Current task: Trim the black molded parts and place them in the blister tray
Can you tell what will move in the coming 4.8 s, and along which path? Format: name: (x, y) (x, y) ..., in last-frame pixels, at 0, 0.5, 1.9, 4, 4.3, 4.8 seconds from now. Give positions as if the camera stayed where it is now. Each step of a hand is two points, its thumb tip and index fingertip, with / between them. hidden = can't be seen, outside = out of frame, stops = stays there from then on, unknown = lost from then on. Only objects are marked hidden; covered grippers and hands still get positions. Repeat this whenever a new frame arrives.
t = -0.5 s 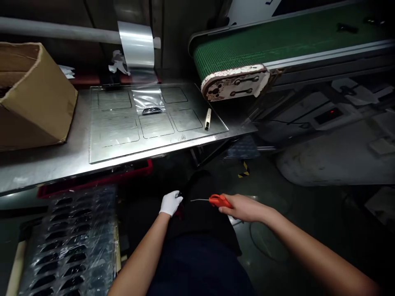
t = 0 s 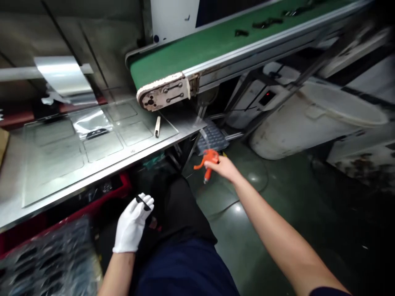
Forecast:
orange air blow gun: (210, 158) (193, 140) hidden hidden hidden hidden
black molded plastic part: (143, 203) (92, 231) hidden outside outside outside
left hand: (144, 200)/(142, 194) (92, 230)/(89, 221) unknown
right hand: (205, 162)/(205, 159) (174, 162)/(173, 165) unknown

